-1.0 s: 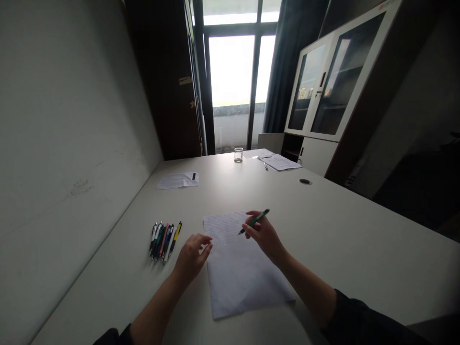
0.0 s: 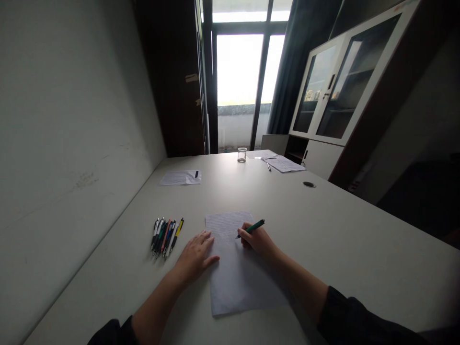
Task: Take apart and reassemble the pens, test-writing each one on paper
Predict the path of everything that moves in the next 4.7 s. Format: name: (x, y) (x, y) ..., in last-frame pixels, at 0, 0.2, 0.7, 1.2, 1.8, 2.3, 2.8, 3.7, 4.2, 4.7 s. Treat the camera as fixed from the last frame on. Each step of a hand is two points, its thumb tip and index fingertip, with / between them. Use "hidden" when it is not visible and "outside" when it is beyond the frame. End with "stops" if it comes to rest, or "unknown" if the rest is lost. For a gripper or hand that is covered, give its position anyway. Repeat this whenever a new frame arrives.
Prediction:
green pen: (252, 228) (251, 228) (251, 228) (251, 228) (252, 227) (251, 228) (253, 227) (263, 219) (270, 221) (269, 223)
right hand: (239, 230)/(243, 237) (240, 229)/(244, 237) (239, 230)/(244, 237) (240, 230)/(244, 237) (241, 230)/(244, 237) (240, 230)/(244, 237) (242, 228)/(245, 237) (253, 218)/(267, 200) (263, 214)/(267, 201) (264, 216)/(263, 202)

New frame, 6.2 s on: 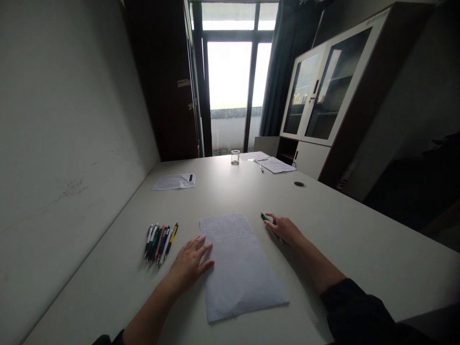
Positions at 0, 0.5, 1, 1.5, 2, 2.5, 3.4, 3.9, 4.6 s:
black pen barrel: hidden hidden hidden hidden (193, 235) (223, 243) (226, 245) (224, 242) (208, 238)
left hand: (212, 262)/(212, 244) (185, 236)/(186, 234) (167, 240)/(162, 244) (169, 242)/(163, 247) (194, 239)/(191, 246) (223, 247)/(221, 251) (228, 247)/(226, 251) (225, 246)/(224, 250) (214, 238)/(213, 237)
right hand: (267, 221)/(265, 215) (269, 216)/(268, 213) (269, 216)/(268, 213) (269, 217)/(267, 212) (260, 215)/(257, 214) (224, 233)/(223, 217) (226, 232)/(226, 223) (226, 234)/(226, 217) (225, 240)/(227, 249)

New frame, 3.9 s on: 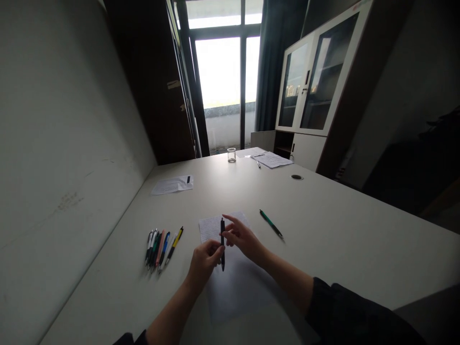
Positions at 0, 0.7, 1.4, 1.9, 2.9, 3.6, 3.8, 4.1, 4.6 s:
black pen barrel: (223, 243) (207, 240) (213, 242) (213, 244) stops
left hand: (224, 247)/(223, 251) (212, 240)/(211, 239) (212, 247)/(214, 239) (214, 246)/(217, 246) stops
right hand: (224, 235)/(223, 217) (224, 240)/(226, 250) (226, 235)/(231, 247) (225, 238)/(230, 246) (225, 242)/(225, 245) (225, 242)/(224, 246) (224, 245)/(223, 239) (225, 242)/(225, 244) (224, 244)/(224, 243)

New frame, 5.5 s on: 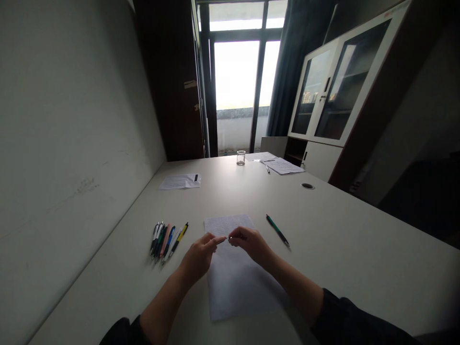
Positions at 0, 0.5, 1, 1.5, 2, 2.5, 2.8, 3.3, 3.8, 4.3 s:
black pen barrel: (213, 242) (204, 235) (200, 234) (204, 237) (208, 242) (208, 240) (207, 239) (203, 235) stops
silver pen tip cone: (230, 238) (225, 242) (215, 253) (214, 256) stops
small pen spring: hidden hidden hidden hidden hidden (222, 235) (224, 233) (227, 234) (221, 248) (218, 252)
left hand: (212, 248)/(226, 239) (203, 240)/(213, 229) (201, 239)/(209, 227) (203, 241)/(209, 230) (210, 244)/(217, 240) (208, 243)/(220, 233) (204, 244)/(219, 234) (199, 242)/(212, 229) stops
right hand: (231, 240)/(231, 239) (228, 247)/(225, 250) (220, 253)/(215, 256) (222, 243)/(220, 243) (222, 239)/(222, 240) (226, 234)/(226, 237) (227, 232)/(227, 236) (229, 234)/(228, 238) (223, 248)/(221, 250) (224, 241)/(221, 242)

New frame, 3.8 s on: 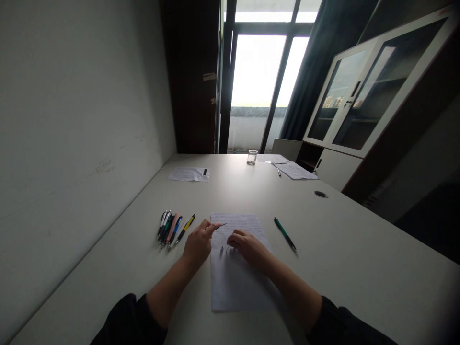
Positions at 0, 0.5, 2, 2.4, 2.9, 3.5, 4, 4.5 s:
black pen barrel: (211, 228) (211, 229) (214, 231) (214, 230) (213, 229) (215, 231) (223, 240) (226, 232)
thin ink refill: (223, 224) (224, 225) (242, 222) (246, 230) (235, 246) (233, 253) stops
left hand: (207, 235)/(221, 225) (208, 234)/(221, 225) (210, 235)/(225, 229) (210, 235)/(223, 228) (210, 235)/(223, 226) (214, 236)/(222, 230) (225, 244)/(231, 240) (220, 233)/(222, 224)
right hand: (229, 243)/(226, 245) (231, 237)/(228, 237) (254, 218)/(254, 222) (253, 228)/(250, 231) (239, 254)/(235, 260) (237, 265)/(235, 267) (236, 243)/(233, 241) (239, 239)/(238, 239)

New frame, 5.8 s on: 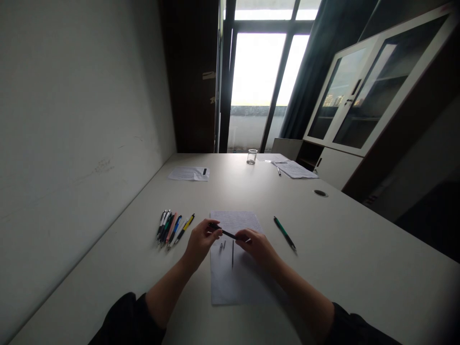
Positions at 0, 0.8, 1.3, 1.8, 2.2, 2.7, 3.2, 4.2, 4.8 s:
black pen barrel: (226, 233) (224, 231) (223, 230) (222, 229) (222, 229) (224, 231) (224, 227) stops
silver pen clicker cap: hidden (251, 239) (240, 235) (239, 245) (239, 248) stops
short black pen sleeve: hidden hidden hidden hidden hidden (240, 235) (245, 226) (246, 241) (245, 243)
right hand: (238, 241)/(236, 239) (238, 239)/(239, 241) (240, 239)/(239, 241) (242, 247)/(240, 247) (241, 248)/(240, 246) (240, 237)/(239, 237) (250, 228)/(248, 224) (249, 240)/(246, 239) (248, 242)/(244, 240)

